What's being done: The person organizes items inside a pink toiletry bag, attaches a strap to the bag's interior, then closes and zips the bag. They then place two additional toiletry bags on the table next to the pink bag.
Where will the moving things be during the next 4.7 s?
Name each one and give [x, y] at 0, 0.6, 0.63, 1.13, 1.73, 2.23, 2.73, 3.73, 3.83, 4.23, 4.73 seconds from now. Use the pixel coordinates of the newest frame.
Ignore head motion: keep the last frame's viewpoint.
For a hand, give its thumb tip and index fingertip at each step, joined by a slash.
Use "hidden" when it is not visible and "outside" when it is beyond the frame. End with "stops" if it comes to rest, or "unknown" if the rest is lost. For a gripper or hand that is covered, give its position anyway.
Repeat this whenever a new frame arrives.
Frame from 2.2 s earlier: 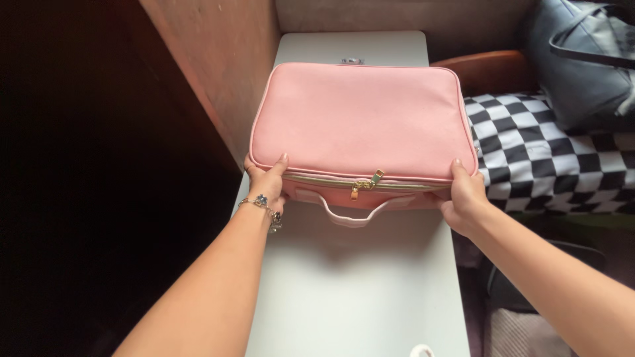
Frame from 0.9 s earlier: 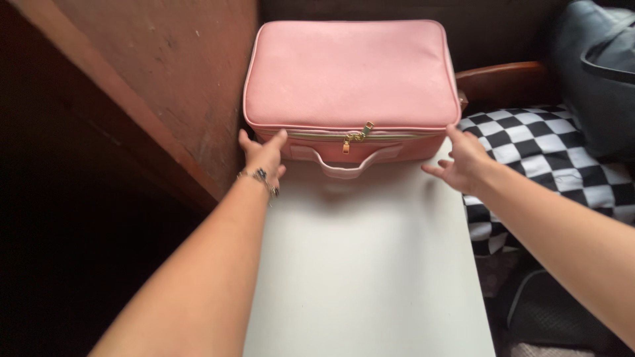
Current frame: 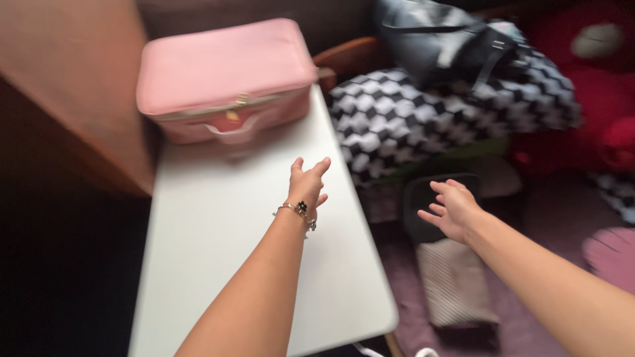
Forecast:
beige checkered zip pouch: [455, 283] [455, 283] [455, 283] [454, 272] [432, 262] [404, 245] [349, 216] [246, 189] [260, 186] [207, 144] [196, 140]
left hand: [329, 160]/[300, 159] [429, 245]/[397, 235] [430, 248]/[397, 237] [436, 265]/[402, 255] [420, 267]/[396, 259] [386, 242]/[351, 226] [325, 215]/[299, 205] [231, 185]/[210, 171] [232, 179]/[206, 179] [193, 147]/[175, 144] [188, 144]/[148, 142]
right hand: [434, 186]/[450, 181] [502, 281]/[509, 275] [501, 284]/[507, 278] [474, 274]/[479, 277] [453, 257]/[446, 267] [428, 233]/[415, 245] [375, 195]/[366, 200] [307, 168]/[347, 126] [309, 192]/[337, 159] [261, 147]/[272, 129] [244, 136]/[264, 121]

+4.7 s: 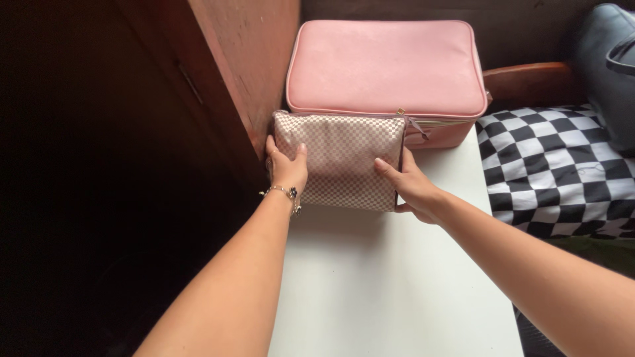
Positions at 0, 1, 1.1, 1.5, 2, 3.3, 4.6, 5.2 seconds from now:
beige checkered zip pouch: [338, 162] [350, 176] [350, 176] [350, 176] [350, 176] [350, 176] [350, 176] [379, 147]
gray quilted toiletry bag: outside outside outside outside [548, 299] [546, 278] [373, 243] [380, 239]
left hand: [304, 148]/[266, 136] [437, 252]/[429, 236] [463, 259]/[451, 242] [544, 282]/[516, 258] [504, 275]/[461, 250] [481, 248]/[453, 243] [306, 213]/[301, 209] [307, 209]/[309, 210]
right hand: [376, 159]/[395, 143] [515, 261]/[521, 249] [544, 282]/[545, 269] [626, 324]/[623, 310] [600, 314]/[624, 309] [613, 282]/[606, 277] [469, 199]/[442, 207] [418, 144]/[411, 141]

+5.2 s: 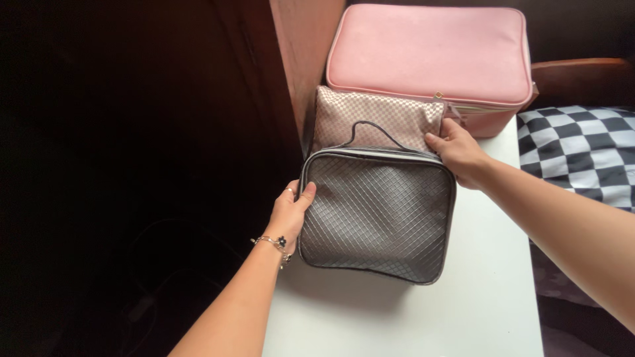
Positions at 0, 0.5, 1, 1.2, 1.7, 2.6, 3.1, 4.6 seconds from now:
beige checkered zip pouch: [377, 127] [397, 153] [406, 155] [408, 158] [415, 159] [410, 176] stops
gray quilted toiletry bag: [377, 216] [389, 243] [393, 243] [394, 243] [396, 246] [393, 255] [395, 273] [405, 305]
left hand: [314, 184]/[317, 187] [327, 194]/[333, 198] [329, 199]/[335, 203] [329, 200]/[336, 204] [330, 202]/[337, 208] [332, 236]/[319, 213] [332, 252]/[322, 228] [275, 149]/[300, 221]
right hand: [427, 133]/[422, 130] [454, 152]/[445, 153] [455, 168]/[453, 167] [459, 161]/[450, 163] [468, 171]/[456, 179] [463, 268]/[467, 242] [465, 285]/[469, 265] [620, 214]/[569, 292]

